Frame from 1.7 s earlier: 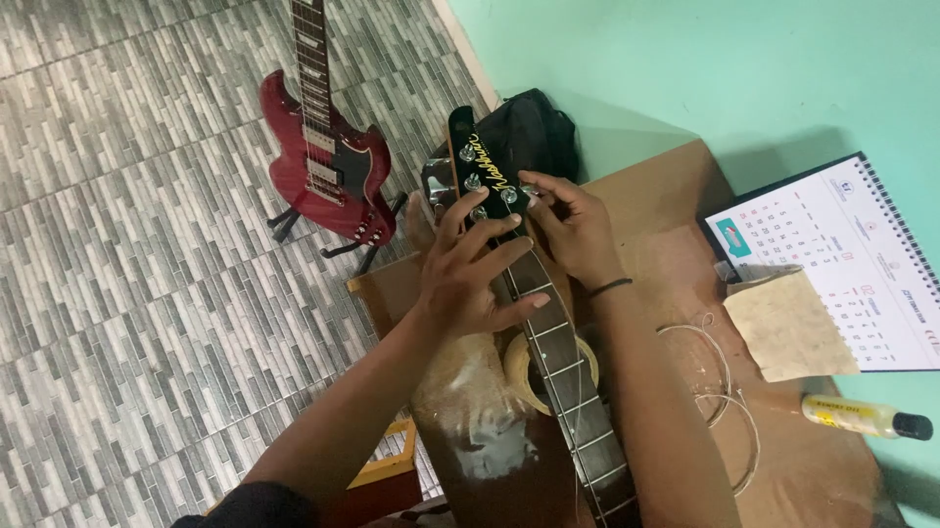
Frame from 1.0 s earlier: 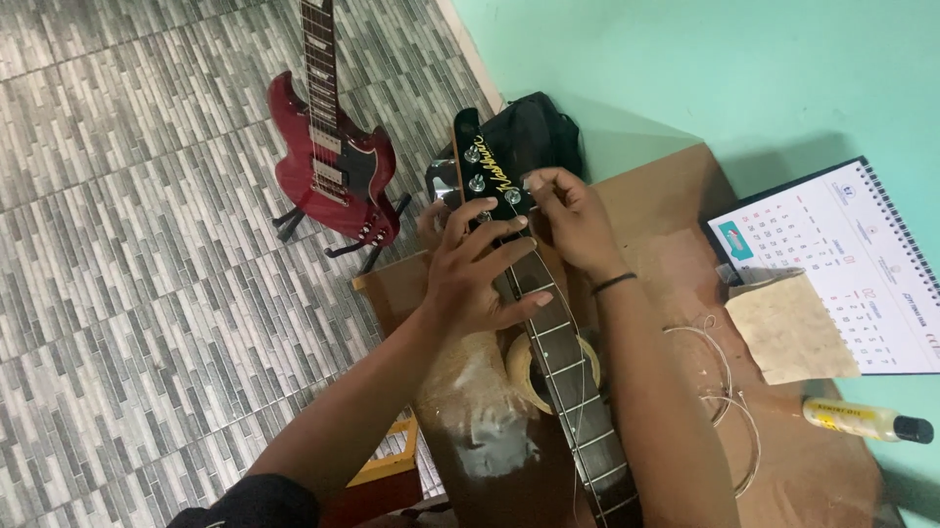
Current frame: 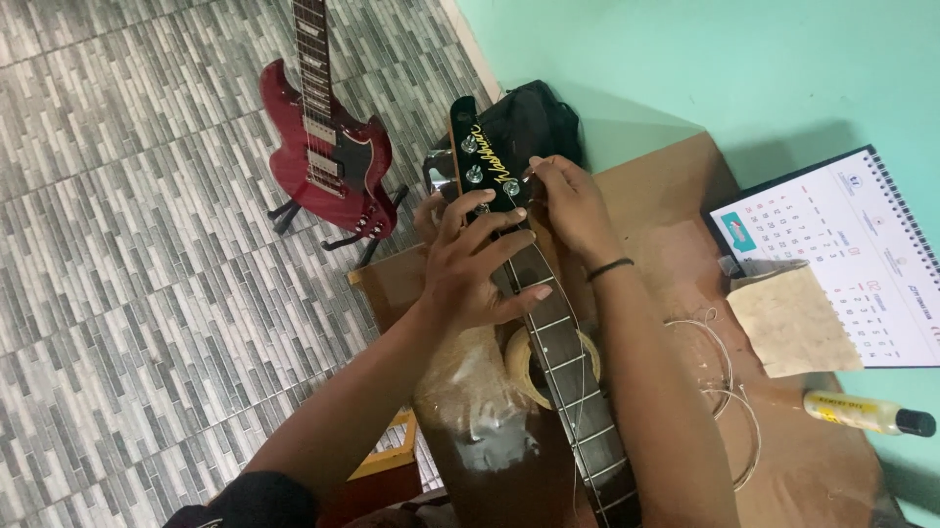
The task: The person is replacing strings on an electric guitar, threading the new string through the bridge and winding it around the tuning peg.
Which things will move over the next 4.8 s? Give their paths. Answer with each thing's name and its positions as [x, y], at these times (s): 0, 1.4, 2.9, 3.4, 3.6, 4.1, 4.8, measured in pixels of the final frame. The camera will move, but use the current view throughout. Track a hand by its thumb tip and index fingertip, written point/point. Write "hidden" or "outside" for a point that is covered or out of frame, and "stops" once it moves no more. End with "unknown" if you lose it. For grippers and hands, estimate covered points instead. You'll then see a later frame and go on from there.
right hand: [536, 161]/[525, 183] [532, 159]/[521, 187] [521, 152]/[521, 195] [522, 159]/[521, 206] [539, 187]/[518, 183] [542, 185]/[532, 193] [544, 151]/[528, 202]

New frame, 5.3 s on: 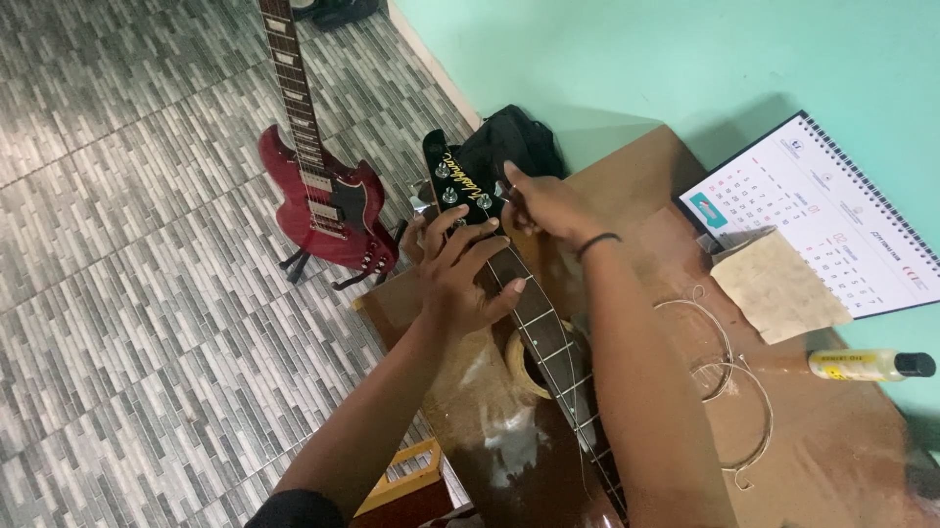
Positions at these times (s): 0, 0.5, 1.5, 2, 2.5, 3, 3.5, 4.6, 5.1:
right hand: [506, 164]/[503, 210] [503, 200]/[491, 188] [510, 186]/[507, 203] [495, 175]/[501, 206] [494, 173]/[498, 203] [492, 180]/[499, 203] [492, 172]/[493, 204] [498, 173]/[506, 213] [510, 162]/[507, 209]

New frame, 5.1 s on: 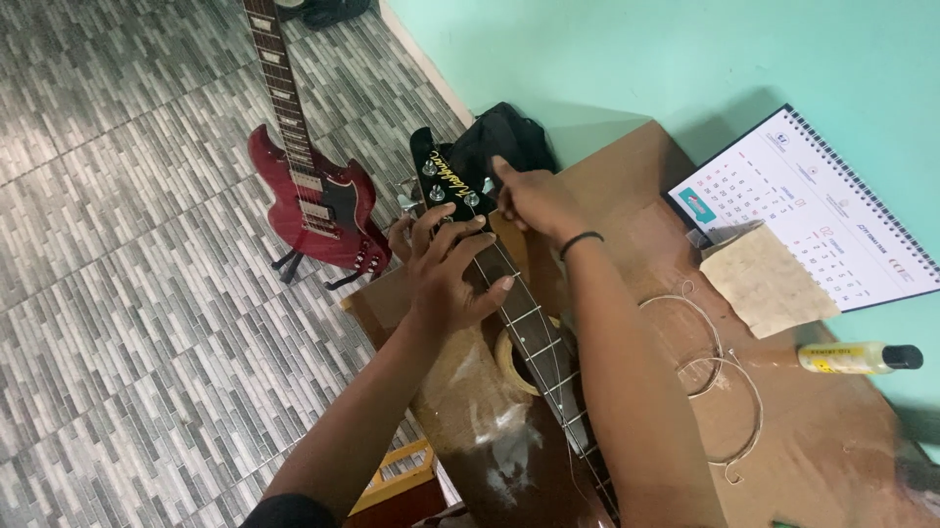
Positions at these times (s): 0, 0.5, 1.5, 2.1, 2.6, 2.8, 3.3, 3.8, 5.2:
right hand: [498, 160]/[496, 208] [496, 196]/[477, 184] [471, 168]/[486, 204] [482, 166]/[490, 203] [497, 159]/[496, 212] [475, 172]/[487, 203] [479, 167]/[490, 208] [494, 166]/[499, 208] [498, 172]/[492, 202]

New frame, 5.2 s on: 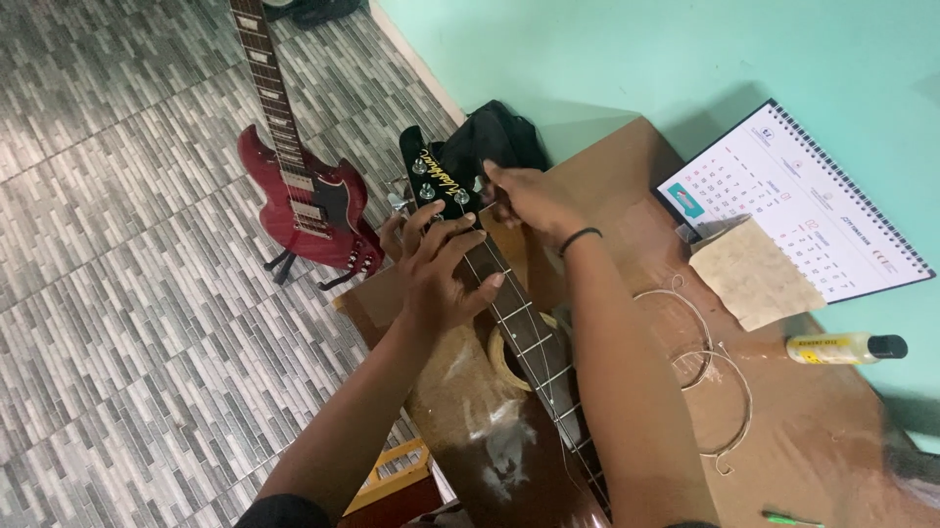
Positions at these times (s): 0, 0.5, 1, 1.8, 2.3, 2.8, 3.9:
right hand: [487, 169]/[482, 199] [487, 192]/[468, 184] [484, 185]/[478, 189] [467, 167]/[480, 220] [485, 166]/[480, 191] [484, 177]/[473, 177] [467, 167]/[475, 189]

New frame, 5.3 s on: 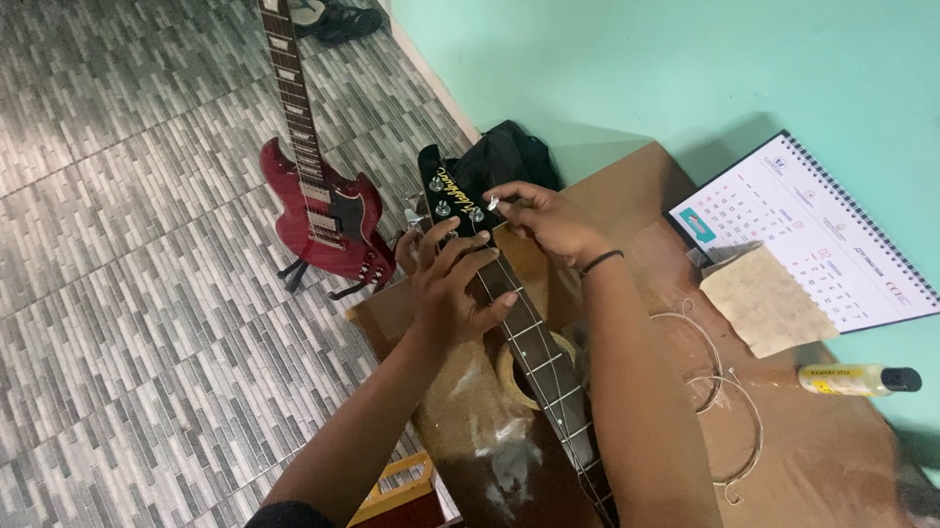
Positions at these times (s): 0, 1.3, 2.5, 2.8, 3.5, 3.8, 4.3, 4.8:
right hand: [503, 207]/[488, 196] [491, 184]/[498, 219] [487, 191]/[499, 218] [504, 189]/[500, 224] [493, 186]/[495, 212] [490, 200]/[489, 220] [483, 196]/[487, 220] [497, 194]/[491, 214]

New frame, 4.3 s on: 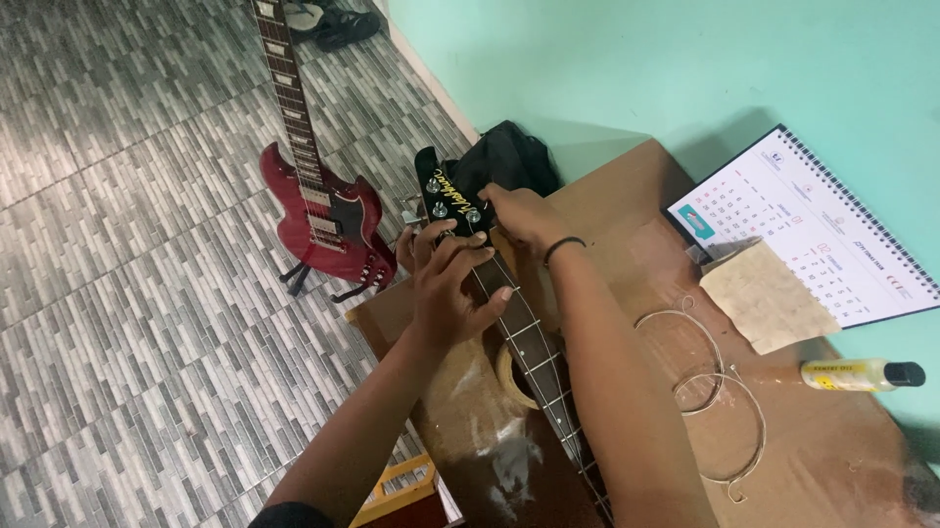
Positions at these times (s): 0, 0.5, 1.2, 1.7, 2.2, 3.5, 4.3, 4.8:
right hand: [478, 196]/[483, 220] [493, 193]/[487, 213] [496, 207]/[489, 201] [488, 191]/[487, 209] [498, 186]/[491, 198] [501, 204]/[491, 205] [505, 170]/[493, 199] [517, 167]/[491, 207]

